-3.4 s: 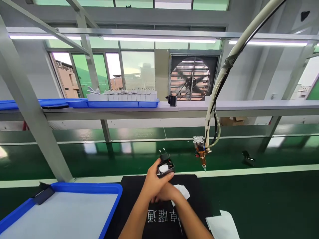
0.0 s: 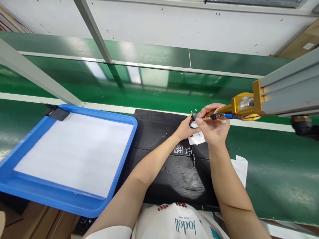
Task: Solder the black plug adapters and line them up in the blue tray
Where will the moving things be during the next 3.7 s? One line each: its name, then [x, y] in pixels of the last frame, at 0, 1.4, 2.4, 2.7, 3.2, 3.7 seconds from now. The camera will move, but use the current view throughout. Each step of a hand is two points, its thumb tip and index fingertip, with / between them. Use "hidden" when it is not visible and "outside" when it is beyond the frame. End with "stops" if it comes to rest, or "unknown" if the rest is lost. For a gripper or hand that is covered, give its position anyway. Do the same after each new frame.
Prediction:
hanging gold and silver dispensing tool: [254, 103] [276, 100] [272, 103] [274, 104] [273, 105] [278, 101]
right hand: [196, 118]/[205, 109] [208, 119]/[210, 118] [204, 119]/[208, 119] [205, 119]/[209, 120] [207, 118]/[209, 119] [207, 117]/[210, 117]

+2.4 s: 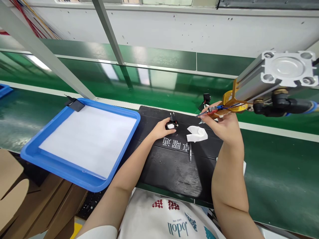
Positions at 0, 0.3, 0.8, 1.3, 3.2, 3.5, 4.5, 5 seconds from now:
black plug adapter: [172, 124] [173, 126] [174, 127] [177, 126] [102, 122] [116, 126] [122, 128] [120, 128]
black plug adapter: [205, 103] [205, 103] [205, 103] [205, 103] [205, 103] [205, 103] [133, 92] [176, 119]
hanging gold and silver dispensing tool: [244, 95] [245, 95] [243, 96] [244, 93] [301, 95] stops
left hand: [175, 131]/[175, 121] [175, 133]/[176, 123] [179, 134]/[179, 125] [177, 131]/[182, 123] [98, 113]/[102, 118] [114, 119]/[115, 121] [122, 122]/[122, 124] [122, 124]/[121, 124]

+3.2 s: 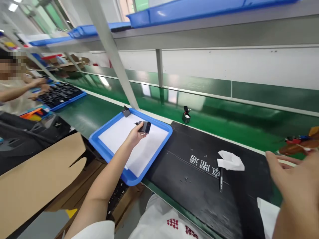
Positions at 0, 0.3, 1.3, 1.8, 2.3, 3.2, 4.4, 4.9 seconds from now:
black plug adapter: [145, 127] [153, 133] [156, 136] [155, 136] [154, 153] [204, 179] [221, 183] [226, 190]
black plug adapter: [186, 116] [186, 116] [170, 108] [209, 140] [211, 144] stops
white wiping cloth: [268, 215] [268, 215] [268, 215] [268, 215] [288, 223] outside [261, 233] [248, 219]
left hand: [144, 120]/[145, 124] [153, 127]/[153, 129] [157, 131]/[156, 133] [157, 132]/[156, 132] [158, 148]/[154, 141] [207, 170]/[203, 166] [220, 169]/[220, 165] [227, 181]/[221, 166]

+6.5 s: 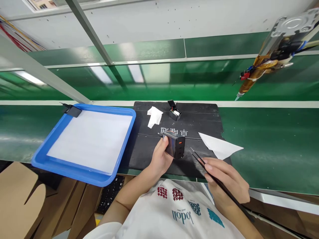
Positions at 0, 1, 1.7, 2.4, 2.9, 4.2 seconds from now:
black plug adapter: [174, 145] [174, 145] [175, 145] [175, 144] [174, 143] [154, 141]
black tweezers: [219, 183] [218, 186] [215, 177] [213, 171] [214, 170] [196, 158]
left hand: [168, 134]/[173, 134] [166, 132]/[171, 130] [167, 133]/[173, 133] [168, 132]/[172, 132] [169, 131]/[172, 132] [153, 137]/[150, 135]
right hand: [203, 169]/[204, 165] [201, 174]/[199, 170] unknown

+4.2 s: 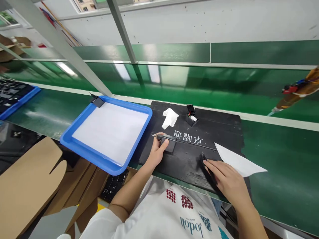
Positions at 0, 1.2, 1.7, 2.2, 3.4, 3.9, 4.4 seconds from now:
black plug adapter: [167, 142] [141, 141] [140, 148] [145, 145] [161, 139] [107, 116] [90, 99]
white wiping cloth: [239, 162] [226, 154] [157, 134] [252, 153] [239, 151] stops
black tweezers: [208, 169] [202, 170] stops
left hand: [167, 139]/[164, 136] [140, 144]/[136, 138] [141, 150]/[134, 143] [145, 145]/[139, 139] [167, 142]/[167, 133] [119, 121]/[115, 109] [102, 103]/[91, 93]
right hand: [216, 168]/[208, 164] [234, 153]/[227, 148] [154, 143]/[149, 141] [259, 158]/[249, 150] [227, 150]/[220, 145] unknown

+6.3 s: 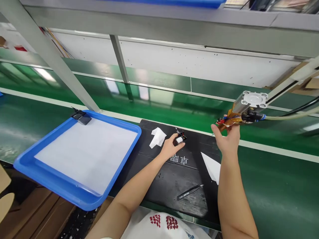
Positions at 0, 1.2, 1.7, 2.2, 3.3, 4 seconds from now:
black plug adapter: [180, 138] [183, 143] [183, 143] [184, 142] [174, 135] [178, 141]
hanging gold and silver dispensing tool: [238, 113] [223, 127] [219, 127] [218, 129] [228, 120] [227, 119]
left hand: [183, 144]/[180, 136] [187, 148]/[186, 138] [187, 149]/[185, 140] [189, 149]/[187, 138] [172, 130]/[178, 134] [183, 144]/[182, 140]
right hand: [212, 125]/[220, 121] [186, 135]/[196, 126] [178, 136]/[188, 129] [178, 138]/[186, 130] [200, 131]/[202, 130] [203, 131]/[203, 131]

